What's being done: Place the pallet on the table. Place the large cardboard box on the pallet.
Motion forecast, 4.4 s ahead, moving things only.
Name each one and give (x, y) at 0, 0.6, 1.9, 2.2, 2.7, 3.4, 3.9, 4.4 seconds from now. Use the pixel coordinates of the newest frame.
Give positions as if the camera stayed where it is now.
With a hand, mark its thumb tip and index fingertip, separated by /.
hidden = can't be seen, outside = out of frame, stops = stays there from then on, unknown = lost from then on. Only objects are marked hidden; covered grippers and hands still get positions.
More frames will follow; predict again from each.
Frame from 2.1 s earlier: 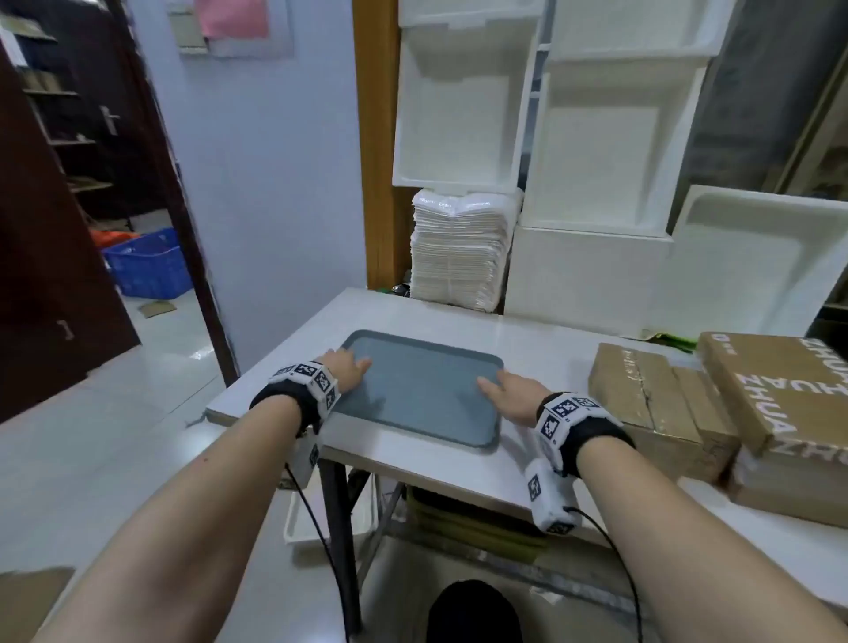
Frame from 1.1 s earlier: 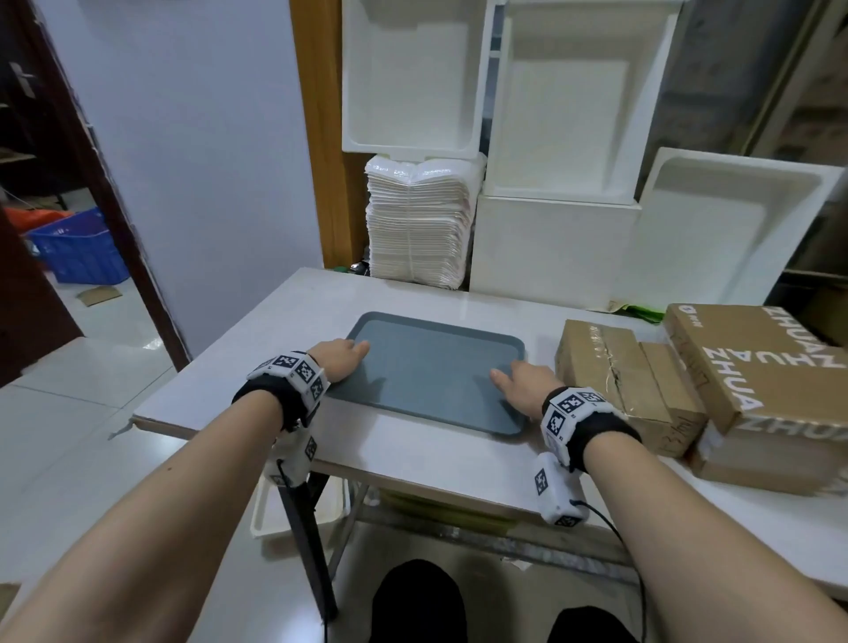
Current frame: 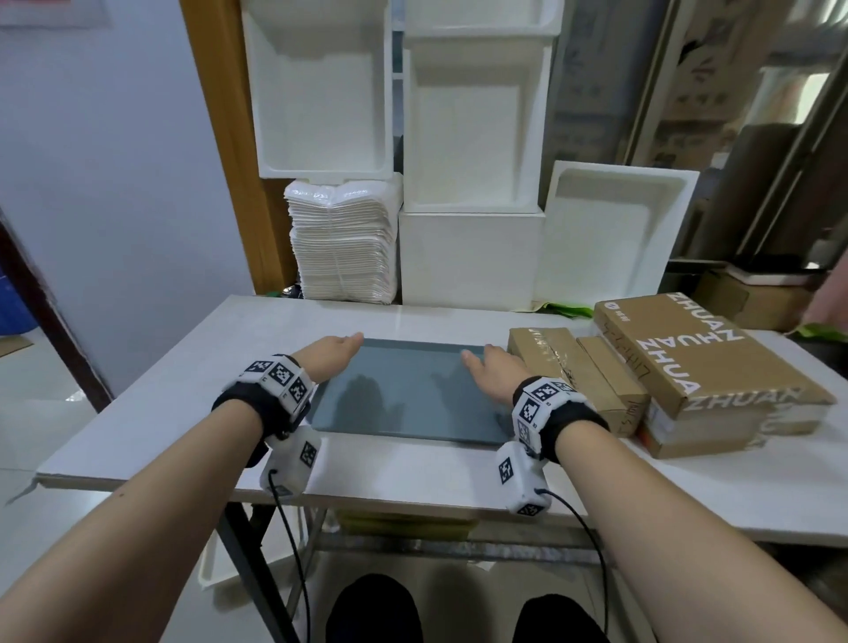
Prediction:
large ZHUAN cardboard box: (686, 369) (686, 369) (672, 351) (669, 291) (470, 279) (422, 350) (423, 351) (432, 350)
left hand: (360, 332)/(351, 348) (560, 266)/(532, 285) (685, 297)/(704, 318) (665, 233)/(685, 246) (426, 214)/(462, 233) (371, 300)/(402, 319) (362, 309)/(400, 331) (380, 317)/(418, 330)
right hand: (468, 353)/(490, 361) (606, 295)/(611, 308) (813, 319)/(782, 332) (829, 235)/(778, 266) (544, 229)/(524, 273) (462, 320)/(467, 337) (451, 328)/(474, 326) (470, 304)/(469, 311)

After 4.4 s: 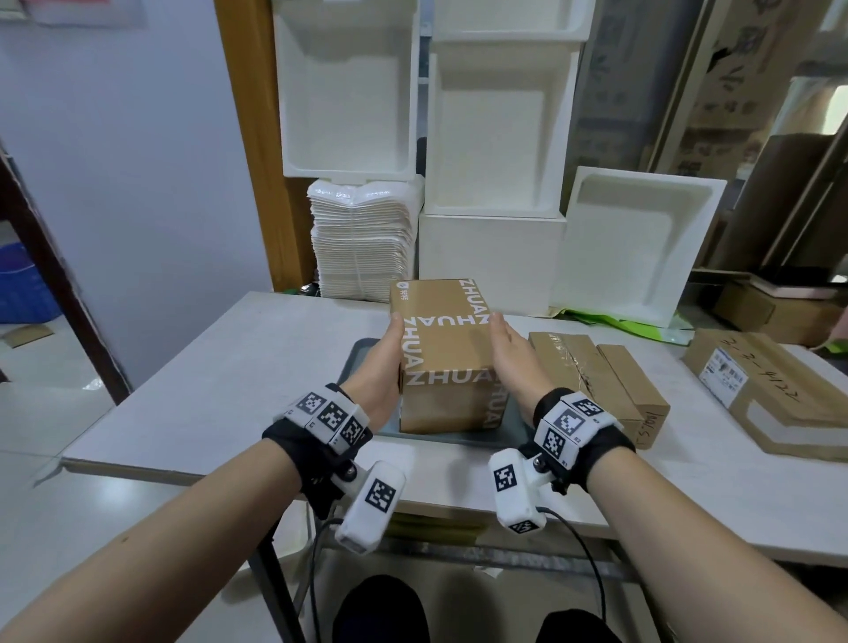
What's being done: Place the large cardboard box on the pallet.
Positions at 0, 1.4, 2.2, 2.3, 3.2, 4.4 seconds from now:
left hand: (401, 318)/(438, 331) (359, 266)/(384, 284) (354, 263)/(372, 292) (356, 265)/(375, 295) (357, 298)/(393, 319) (358, 315)/(396, 334)
right hand: (492, 307)/(489, 314) (538, 293)/(517, 297) (540, 319)/(543, 328) (533, 322)/(544, 331) (540, 294)/(538, 312) (543, 300)/(516, 331)

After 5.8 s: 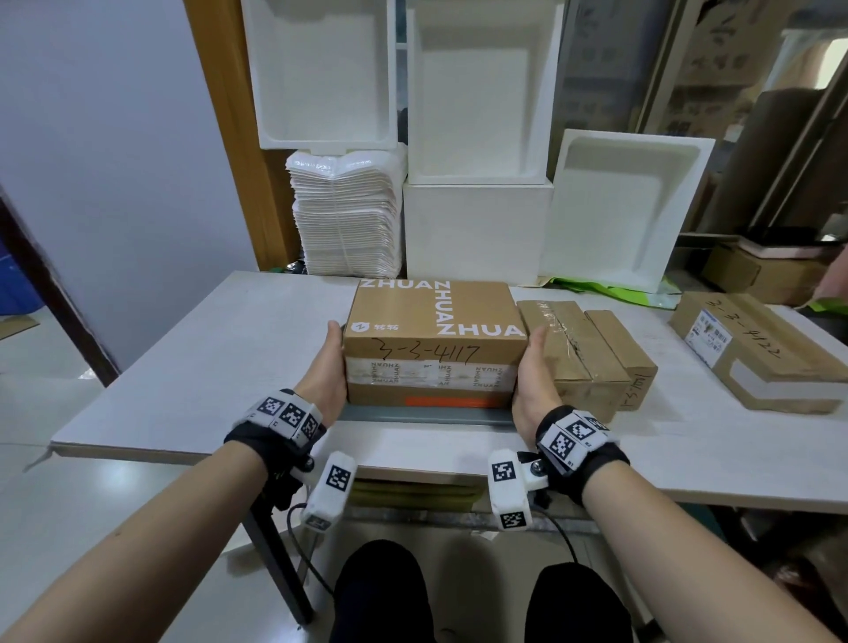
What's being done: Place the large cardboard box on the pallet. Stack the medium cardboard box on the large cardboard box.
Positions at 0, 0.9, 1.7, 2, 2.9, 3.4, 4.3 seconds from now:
medium cardboard box marked 3-3-4122: (759, 351) (759, 351) (759, 351) (759, 351) (743, 342) (720, 263) (428, 278)
left hand: (332, 318)/(377, 328) (317, 192)/(342, 230) (644, 243)/(630, 279) (727, 269)/(707, 302) (752, 317)/(777, 333) (719, 236)/(739, 254) (374, 255)/(413, 273)
right hand: (541, 318)/(499, 335) (580, 248)/(548, 281) (786, 289)/(736, 308) outside/(792, 318) outside/(805, 362) (838, 262)/(776, 284) (500, 241)/(475, 277)

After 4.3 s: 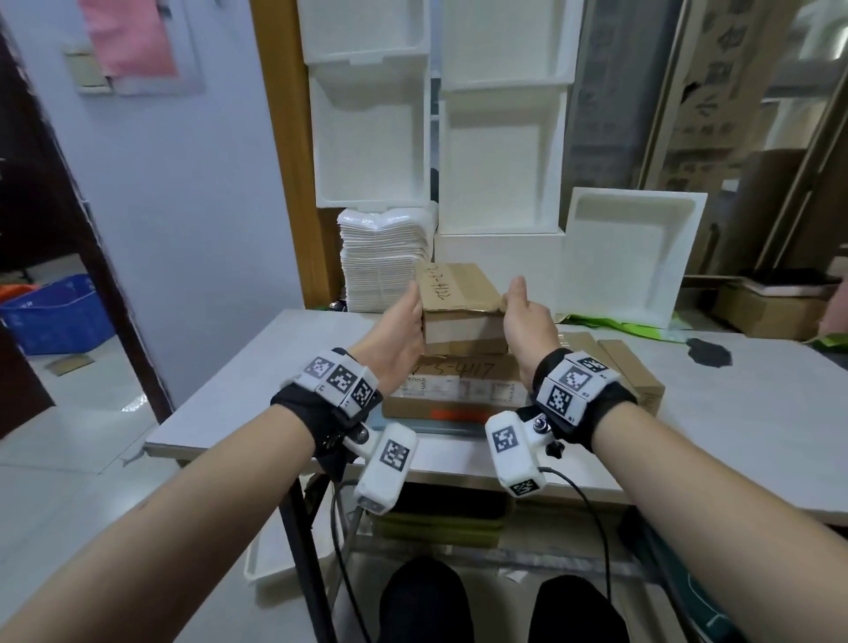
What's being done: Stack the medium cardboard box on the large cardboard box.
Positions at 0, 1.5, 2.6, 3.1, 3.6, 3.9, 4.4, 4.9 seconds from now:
left hand: (421, 285)/(449, 301) (365, 236)/(388, 264) (376, 269)/(403, 292) (367, 261)/(403, 284) (384, 268)/(421, 286) (383, 267)/(416, 286) (381, 208)/(383, 227) (513, 190)/(505, 213)
right hand: (519, 275)/(499, 305) (534, 254)/(514, 266) (525, 264)/(510, 282) (530, 270)/(509, 292) (524, 278)/(509, 291) (523, 280)/(509, 296) (574, 266)/(562, 289) (669, 284)/(647, 315)

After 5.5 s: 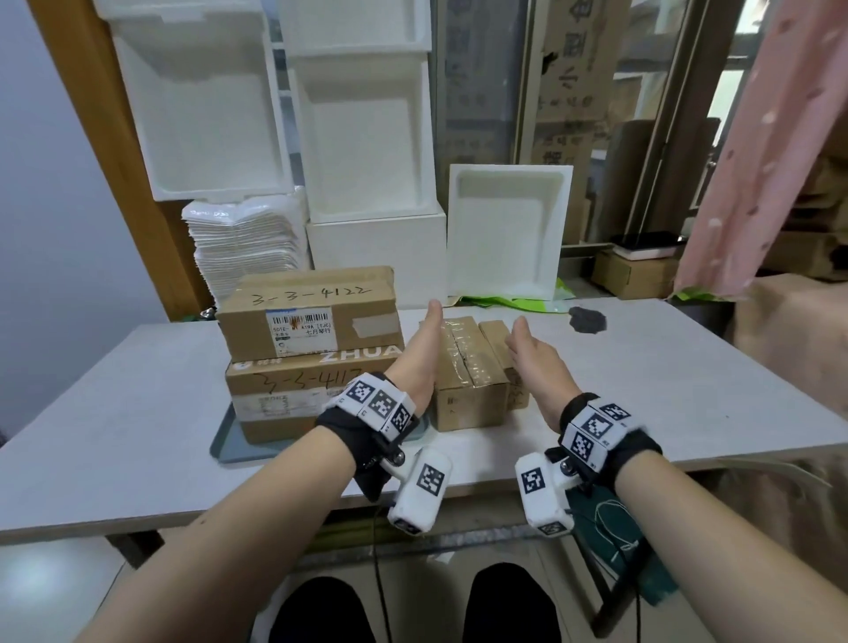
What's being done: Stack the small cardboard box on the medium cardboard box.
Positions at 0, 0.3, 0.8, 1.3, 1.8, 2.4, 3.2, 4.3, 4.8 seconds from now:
small taped cardboard box: (465, 371) (461, 371) (468, 368) (469, 313) (392, 238) (295, 258) (310, 261) (305, 256) (298, 249)
left hand: (442, 286)/(444, 314) (441, 321)/(474, 343) (441, 321)/(477, 341) (430, 254)/(475, 278) (330, 150)/(407, 201) (203, 194)/(270, 220) (270, 180)/(308, 216) (210, 190)/(237, 224) (200, 203)/(239, 223)
right hand: (519, 309)/(507, 329) (499, 318)/(484, 344) (503, 318)/(492, 326) (511, 250)/(496, 268) (439, 151)/(419, 197) (315, 194)/(322, 207) (310, 228)/(313, 226) (343, 218)/(389, 213) (356, 171)/(368, 200)

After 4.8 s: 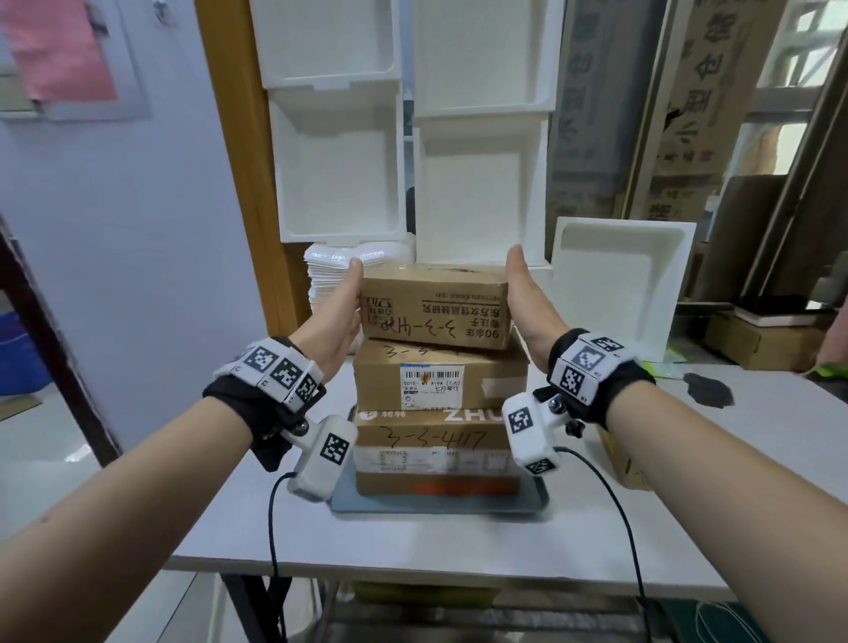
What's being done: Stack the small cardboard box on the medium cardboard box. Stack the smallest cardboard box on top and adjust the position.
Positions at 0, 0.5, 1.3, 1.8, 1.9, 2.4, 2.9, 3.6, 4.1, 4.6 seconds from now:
smallest cardboard box with yellow sticker: (625, 457) (625, 457) (625, 457) (625, 457) (625, 457) (625, 457) (625, 457) (643, 431) (656, 439) (660, 393)
left hand: (357, 259)/(378, 275) (354, 264)/(382, 280) (368, 290)/(393, 295) (360, 220)/(354, 239) (384, 208)/(377, 227) (598, 258)/(569, 271) (627, 388)/(608, 400) (619, 407)/(617, 425) (625, 412)/(666, 434) (624, 366)/(664, 389)
right hand: (517, 237)/(499, 257) (508, 279)/(499, 285) (515, 292)/(492, 301) (553, 292)/(549, 299) (566, 298)/(556, 307) (673, 330)/(657, 334) (666, 401)/(664, 399) (691, 425)/(673, 404) (679, 420)/(650, 430) (684, 376)/(656, 368)

